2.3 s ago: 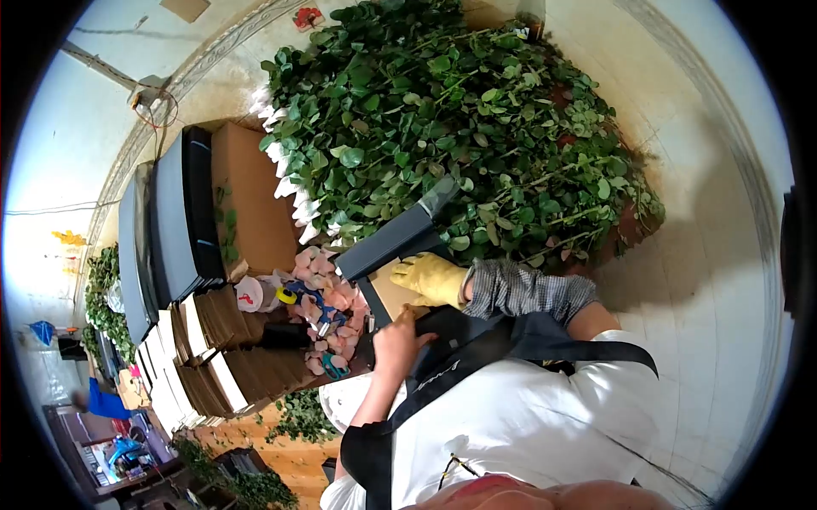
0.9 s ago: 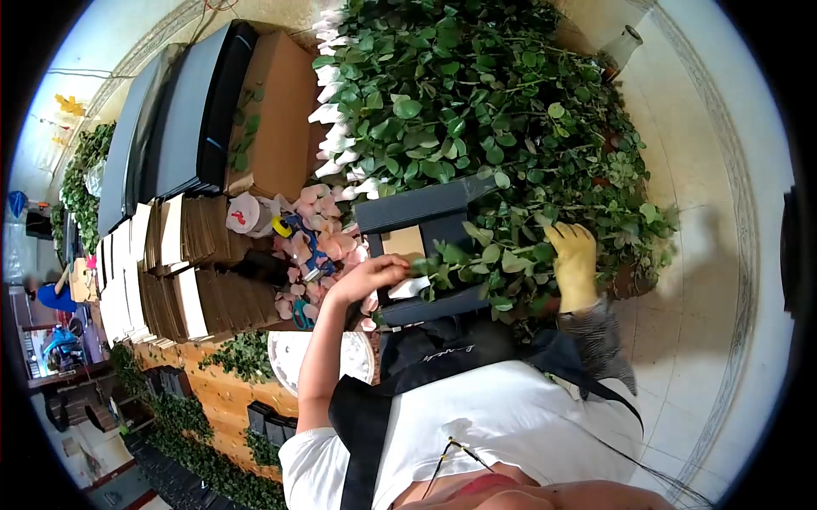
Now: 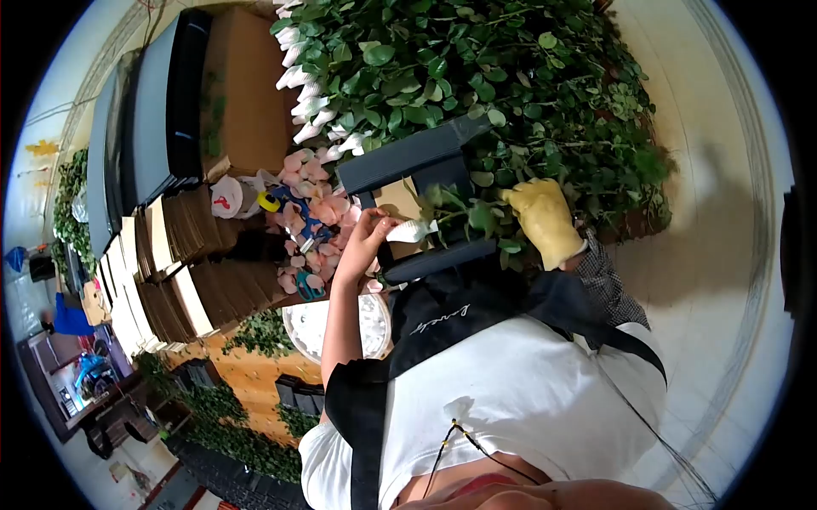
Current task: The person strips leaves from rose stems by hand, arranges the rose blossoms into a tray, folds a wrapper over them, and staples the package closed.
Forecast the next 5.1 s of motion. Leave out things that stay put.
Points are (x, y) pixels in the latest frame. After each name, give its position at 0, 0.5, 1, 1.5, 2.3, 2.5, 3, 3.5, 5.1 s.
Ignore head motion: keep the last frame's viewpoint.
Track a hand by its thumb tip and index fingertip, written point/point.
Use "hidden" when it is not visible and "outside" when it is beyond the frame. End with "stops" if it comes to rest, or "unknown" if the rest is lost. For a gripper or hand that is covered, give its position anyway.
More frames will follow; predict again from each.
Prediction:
pink rose with leafy stem: (479, 213) (461, 225) (463, 221) (463, 221) hidden hidden hidden hidden hidden
pink rose with leafy stem: hidden hidden (427, 58) (413, 55) (478, 206) (472, 210) (472, 210) hidden hidden
pink rose with leafy stem: hidden hidden hidden hidden hidden (474, 97) (455, 69) (462, 192) (454, 196)
white mesh bud sleeve: hidden hidden hidden (274, 107) (402, 238) (401, 234) (401, 234) hidden hidden
white mesh bud sleeve: hidden hidden hidden hidden hidden hidden (326, 90) (378, 211) (400, 211)
left hand: (388, 218)/(388, 212) (410, 247)/(404, 233) (405, 252)/(406, 227) (410, 250)/(406, 233) (407, 254)/(407, 220) (407, 255)/(405, 218) (403, 243)/(396, 210) (403, 241)/(402, 220) (416, 233)/(406, 219)
right hand: (514, 205)/(506, 199) (489, 217)/(487, 204) (433, 73)/(427, 52) (483, 42)/(447, 32) (526, 183)/(511, 163) (486, 111)/(478, 99) (539, 77)/(525, 56) (520, 178)/(505, 169) (508, 183)/(503, 165)

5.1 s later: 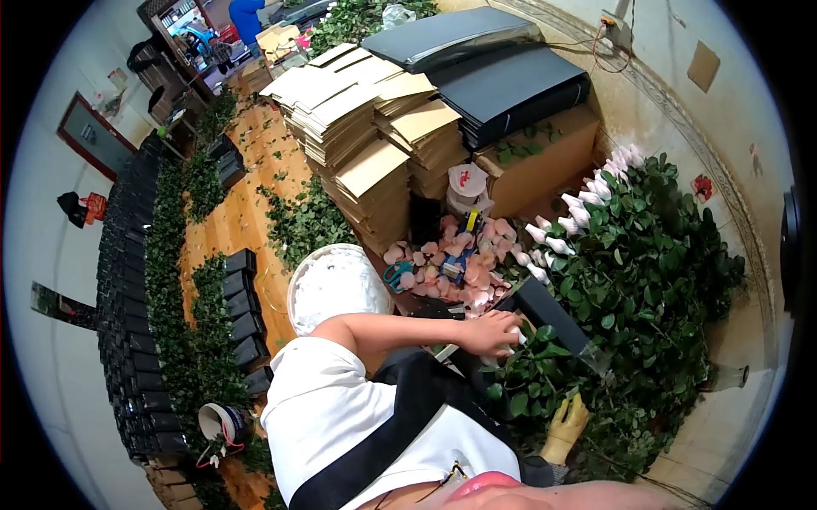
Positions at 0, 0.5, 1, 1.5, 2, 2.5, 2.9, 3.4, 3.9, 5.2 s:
pink rose with leafy stem: (543, 370) (540, 367) (493, 355) stops
pink rose with leafy stem: hidden hidden hidden (598, 358) (649, 382) (568, 397) (552, 395) hidden hidden hidden
pink rose with leafy stem: hidden hidden hidden hidden hidden hidden hidden (612, 339) (626, 301) (577, 379)
white mesh bud sleeve: hidden hidden hidden hidden (584, 306) (518, 311) (522, 324) hidden hidden hidden
white mesh bud sleeve: hidden hidden hidden hidden hidden hidden hidden hidden (564, 230) (531, 315)
left hand: (505, 356)/(513, 344) (506, 357)/(525, 336) (498, 351)/(524, 337) (496, 350)/(524, 336) (505, 351)/(525, 334) (497, 354)/(519, 331) (499, 350)/(525, 334) (499, 351)/(523, 335) (498, 350)/(522, 333) (500, 348)/(519, 326)
right hand: (564, 401)/(575, 391) (567, 396)/(572, 388) (564, 395)/(577, 384) (593, 372)/(594, 371) (675, 424)/(684, 412) (596, 447)/(602, 438) (584, 437)/(590, 433) (618, 352)/(619, 347) (651, 334)/(655, 321) (593, 409)/(614, 399)

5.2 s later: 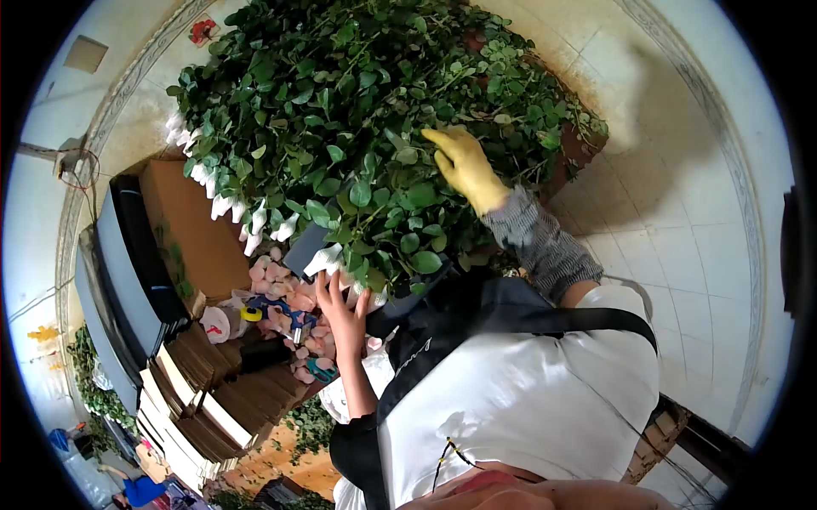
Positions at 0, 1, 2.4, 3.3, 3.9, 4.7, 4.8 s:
pink rose with leafy stem: (399, 239) (399, 239) (372, 256) (349, 269) stops
pink rose with leafy stem: (396, 185) (333, 247) (333, 247) (333, 247) (338, 248) (325, 256) (325, 256)
white mesh bud sleeve: hidden (345, 273) (300, 303) hidden hidden hidden hidden
white mesh bud sleeve: hidden (335, 261) (335, 261) (294, 308) hidden hidden hidden
white mesh bud sleeve: (323, 260) (324, 255) (324, 255) (324, 255) (313, 284) hidden hidden
left hand: (362, 290)/(335, 273) (284, 351)/(289, 351) (290, 320)/(295, 317) (270, 330)/(279, 321) (303, 305)/(309, 304) (327, 301)/(324, 297) (326, 298)/(323, 294)
right hand: (432, 157)/(418, 134) (399, 280)/(392, 271) (369, 257)/(364, 245) (352, 250)/(363, 240) (354, 241)/(360, 234) (361, 263)/(358, 258) (361, 263)/(357, 259)

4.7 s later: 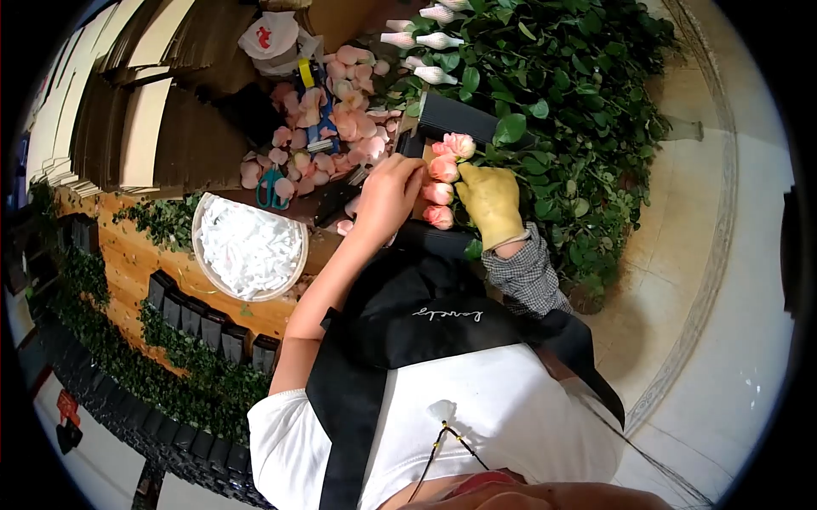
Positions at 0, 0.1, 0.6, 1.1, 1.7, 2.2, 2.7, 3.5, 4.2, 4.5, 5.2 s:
pink rose with leafy stem: (443, 168) (444, 171) (457, 175) (459, 177) (453, 177) (456, 176) (457, 178) (447, 170) stops
left hand: (418, 172)/(418, 165) (422, 170)/(422, 163) (448, 187)/(442, 179) (457, 186)/(450, 183) (427, 180)/(426, 168) (435, 176)/(436, 166) (459, 173)/(446, 167) (374, 182)/(369, 186) (415, 195)/(415, 188) (432, 214)/(438, 191) (418, 189)/(419, 180)
right hand: (462, 183)/(466, 179) (463, 184)/(466, 179) (473, 193)/(472, 176) (475, 193)/(474, 176) (470, 197)/(471, 177) (471, 190)/(474, 179) (472, 191)/(474, 184) (479, 205)/(477, 182) (450, 224)/(461, 209) (451, 224)/(463, 211) (460, 193)/(465, 189)

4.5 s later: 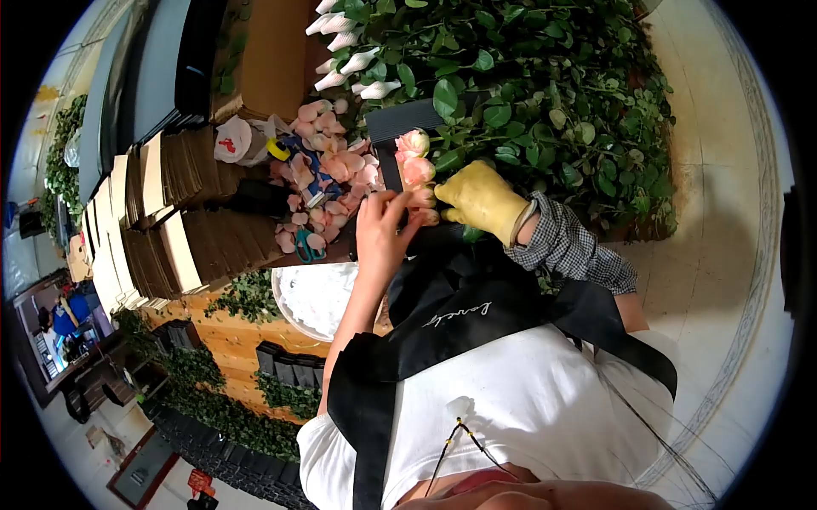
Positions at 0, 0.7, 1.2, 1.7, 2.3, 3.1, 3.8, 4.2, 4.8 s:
left hand: (418, 216)/(410, 195) (396, 200)/(394, 192) (402, 184)/(398, 182) (426, 190)/(425, 174) (414, 163)/(398, 157) (404, 170)/(394, 162) (416, 203)/(406, 196) (432, 220)/(428, 205) (437, 240)/(433, 226)
right hand: (449, 214)/(454, 197) (441, 184)/(446, 177) (443, 182)/(442, 173) (441, 173)/(444, 169) (441, 176)/(440, 161) (442, 192)/(439, 173) (437, 182)/(440, 170) (420, 180)/(439, 177) (434, 206)/(439, 186)

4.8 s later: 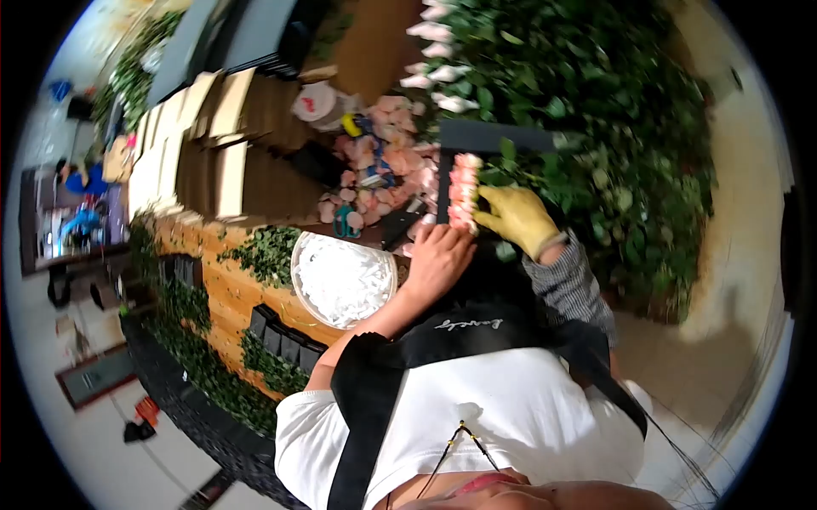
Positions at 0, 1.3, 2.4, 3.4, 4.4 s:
brown cardboard insert: hidden (392, 200) (475, 190) (480, 172) hidden
left hand: (470, 248)/(470, 235) (385, 194)/(382, 177) (474, 227)/(481, 179) (475, 194)/(482, 177) (472, 210)/(462, 150)
right hand: (477, 218)/(487, 202) (474, 230)/(486, 202) (505, 309)/(483, 281) (495, 209)/(505, 198) (511, 196)/(506, 176)

